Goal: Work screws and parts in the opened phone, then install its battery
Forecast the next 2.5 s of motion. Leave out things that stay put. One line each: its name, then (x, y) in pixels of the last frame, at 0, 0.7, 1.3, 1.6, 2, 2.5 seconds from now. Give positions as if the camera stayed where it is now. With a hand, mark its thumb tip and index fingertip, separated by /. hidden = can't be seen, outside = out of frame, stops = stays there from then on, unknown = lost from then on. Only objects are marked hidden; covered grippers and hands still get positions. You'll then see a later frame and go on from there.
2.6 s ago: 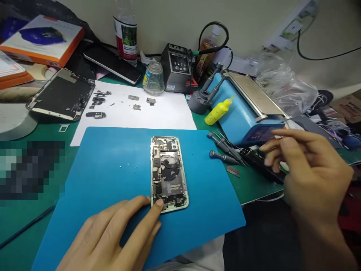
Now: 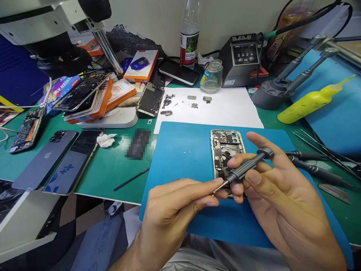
left hand: (214, 198)/(233, 179) (215, 193)/(223, 180) (212, 188)/(220, 178) (216, 191)/(219, 181) (216, 190)/(222, 182) (212, 194)/(223, 178)
right hand: (245, 165)/(246, 135) (247, 166)/(255, 135) (242, 171)/(250, 143) (239, 170)/(244, 146) (239, 170)/(247, 144) (239, 171)/(248, 147)

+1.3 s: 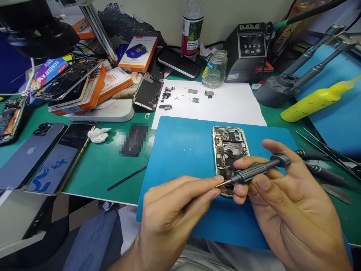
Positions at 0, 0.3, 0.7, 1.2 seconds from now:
right hand: (253, 172)/(259, 142) (249, 172)/(252, 145) (250, 172)/(257, 143) (249, 173)/(258, 145)

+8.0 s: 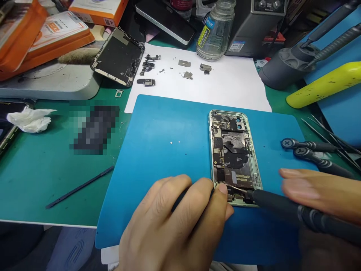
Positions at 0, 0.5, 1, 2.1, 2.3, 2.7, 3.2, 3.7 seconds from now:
dark gray precision screwdriver: hidden hidden hidden hidden hidden (310, 198) (301, 201) hidden
left hand: (212, 204)/(223, 188) (209, 212)/(224, 190) (204, 217)/(226, 203) (149, 195)/(161, 175) unknown

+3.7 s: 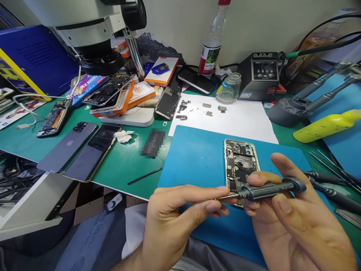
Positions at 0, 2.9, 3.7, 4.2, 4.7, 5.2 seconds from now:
dark gray precision screwdriver: (265, 190) (254, 188) outside (350, 228) stops
gray precision screwdriver with textured grip: (327, 178) (327, 178) (327, 178) (306, 179) outside (272, 181)
left hand: (225, 197)/(231, 188) (190, 172)/(196, 165) (207, 168)/(199, 173) (211, 166)/(185, 199) (233, 197)/(228, 196) (237, 195)/(237, 192)
right hand: (272, 186)/(271, 156) (255, 191)/(269, 174) unknown

